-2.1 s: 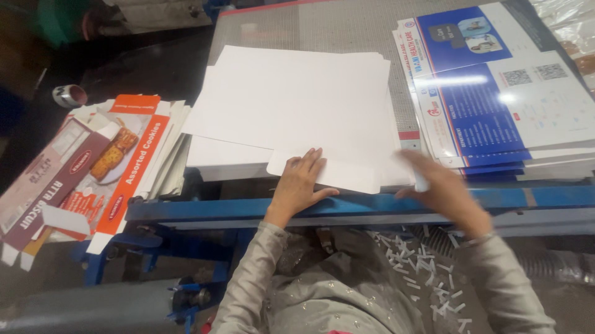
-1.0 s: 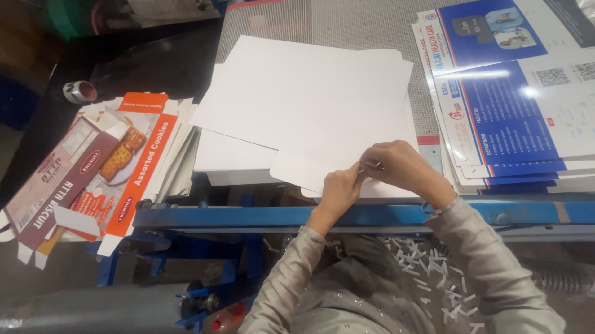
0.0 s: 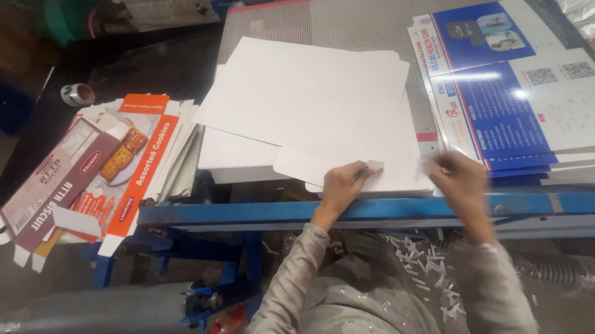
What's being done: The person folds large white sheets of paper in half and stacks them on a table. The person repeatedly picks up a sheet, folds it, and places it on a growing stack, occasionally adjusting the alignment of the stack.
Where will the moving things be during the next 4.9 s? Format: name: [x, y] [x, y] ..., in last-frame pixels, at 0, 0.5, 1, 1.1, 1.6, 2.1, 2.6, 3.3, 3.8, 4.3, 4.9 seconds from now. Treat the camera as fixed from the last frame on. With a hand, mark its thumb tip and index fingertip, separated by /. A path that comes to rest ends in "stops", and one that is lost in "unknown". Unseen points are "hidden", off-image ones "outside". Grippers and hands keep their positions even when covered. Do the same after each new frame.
white folder sheet with blue printed side: [307, 106] [309, 105] [304, 109] [303, 109] [309, 109] [305, 112] [303, 109] [307, 111] [305, 118] [304, 115] [301, 109]
left hand: [372, 170]/[364, 168] [375, 169]/[368, 163] [372, 170]/[365, 163] [372, 170]/[365, 163] [334, 171]/[329, 160] [324, 153]/[314, 125] [334, 160]/[333, 137] [361, 156]/[357, 130] [369, 149]/[368, 132] [368, 152]/[369, 133] [391, 174]/[376, 154]
right hand: [423, 169]/[425, 164] [388, 173]/[389, 162] [381, 166]/[385, 162] [381, 165]/[386, 162] [396, 165]/[399, 162] [398, 149]/[407, 152] [343, 155]/[339, 128] [346, 134]/[352, 104] [350, 120]/[355, 86] [353, 135]/[360, 101] [396, 158]/[391, 152]

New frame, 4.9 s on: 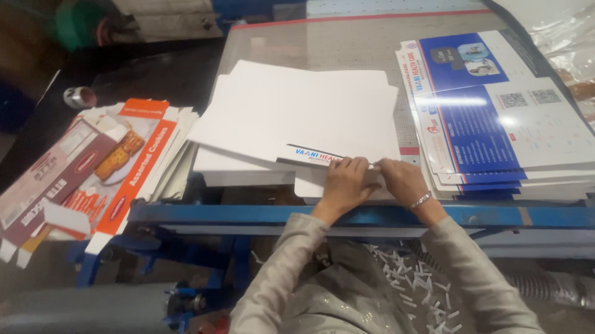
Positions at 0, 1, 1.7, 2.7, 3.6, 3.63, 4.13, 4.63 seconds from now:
white folder sheet with blue printed side: [297, 119] [321, 112] [327, 109] [328, 115] [315, 119] [315, 118] [306, 116] [309, 115]
left hand: [376, 186]/[365, 166] [373, 171]/[368, 169] [371, 175]/[363, 170] [360, 199]/[351, 183] [351, 175]/[357, 168] [350, 175]/[357, 168] [351, 183]/[354, 169] [355, 189]/[357, 171]
right hand: [383, 172]/[379, 166] [372, 172]/[374, 167] [377, 169]/[379, 160] [369, 177]/[371, 172] [366, 181]/[375, 162] [373, 178]/[380, 161] [375, 193]/[365, 182] [367, 203]/[365, 194]

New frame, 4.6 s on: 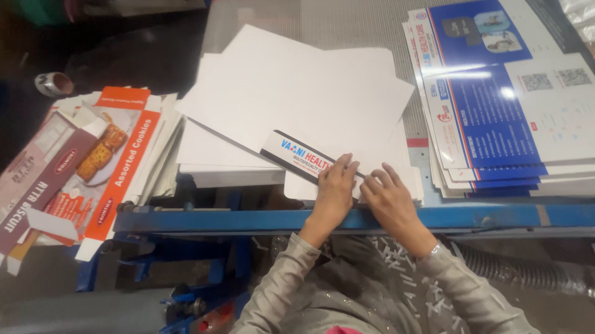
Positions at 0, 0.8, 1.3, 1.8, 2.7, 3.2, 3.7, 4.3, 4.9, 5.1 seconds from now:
white folder sheet with blue printed side: [296, 108] [284, 132] hidden hidden [502, 84] stops
left hand: [354, 182]/[355, 162] [311, 193]/[286, 166] [300, 194]/[272, 174] [304, 194]/[284, 180] [300, 187]/[291, 186] [307, 199]/[280, 157] [300, 170]/[298, 143] [297, 168]/[303, 158] [323, 169]/[316, 164] [322, 167]/[316, 156]

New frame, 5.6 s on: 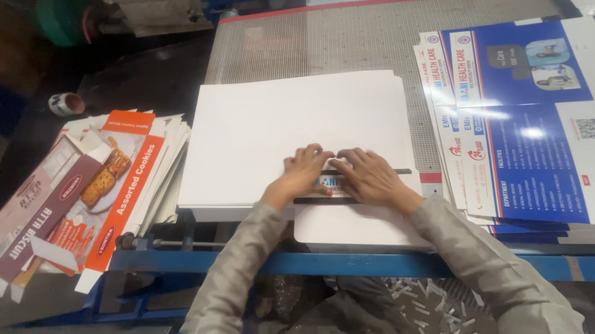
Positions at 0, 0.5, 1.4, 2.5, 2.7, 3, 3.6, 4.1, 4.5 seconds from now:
bunch of white folder sheets: [297, 139] [300, 136] [309, 129] [333, 130] [333, 122] [331, 120] [300, 125] [339, 99] [351, 98]
left hand: [330, 192]/[329, 157] [335, 159]/[325, 141] [331, 156]/[320, 148] [324, 173]/[319, 168] [306, 146]/[297, 146] [283, 114]/[276, 118] [293, 191]/[283, 157] [284, 141]/[282, 122] [309, 204]/[313, 189]
right hand: [344, 181]/[337, 162] [355, 161]/[353, 138] [347, 203]/[344, 185] [340, 204]/[342, 174] [342, 203]/[337, 179] [336, 198]/[338, 179] [371, 197]/[373, 185] [358, 209]/[347, 202] [323, 210]/[321, 203]

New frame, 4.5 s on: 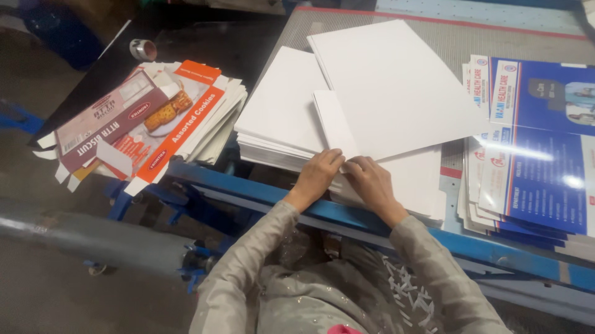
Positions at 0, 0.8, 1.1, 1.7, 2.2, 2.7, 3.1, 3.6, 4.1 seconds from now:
bunch of white folder sheets: [392, 91] [388, 89] [387, 90] [380, 82] [384, 87] [388, 83] [390, 78] [393, 73] [388, 77]
left hand: [335, 169]/[342, 157] [336, 167]/[337, 158] [338, 173]/[340, 170] [330, 167]/[328, 149] [335, 173]/[329, 144] [357, 126]/[351, 118] [360, 136]/[352, 135] [339, 121]/[349, 129] [342, 123]/[342, 118]
right hand: [347, 174]/[347, 167] [354, 171]/[350, 166] [357, 172]/[350, 171] [340, 164]/[340, 155] [350, 162]/[354, 159] [354, 165]/[358, 159] [350, 170]/[357, 162] [351, 167]/[348, 156] [360, 163]/[351, 158]

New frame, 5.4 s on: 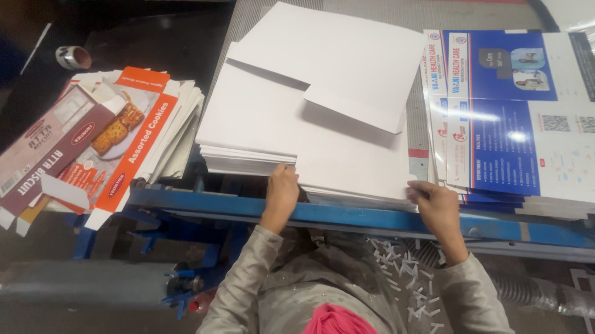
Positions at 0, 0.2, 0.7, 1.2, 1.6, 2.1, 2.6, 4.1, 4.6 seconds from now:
bunch of white folder sheets: [302, 122] [302, 122] [302, 122] [302, 122] [305, 123] [306, 118] [307, 123] [292, 115] [294, 113]
left hand: [297, 174]/[295, 174] [299, 174]/[296, 174] [294, 177]/[295, 177] [294, 177]/[295, 176] [314, 189]/[299, 180] [310, 165]/[314, 153] [303, 169]/[311, 162] [323, 125]/[311, 117] [305, 129]/[292, 113]
right hand: [411, 192]/[411, 183] [412, 190]/[413, 181] [415, 188]/[414, 181] [417, 188]/[417, 179] [410, 195]/[411, 179] [415, 186]/[415, 183] [370, 184]/[364, 168] [343, 152]/[340, 138] [330, 165]/[327, 155]

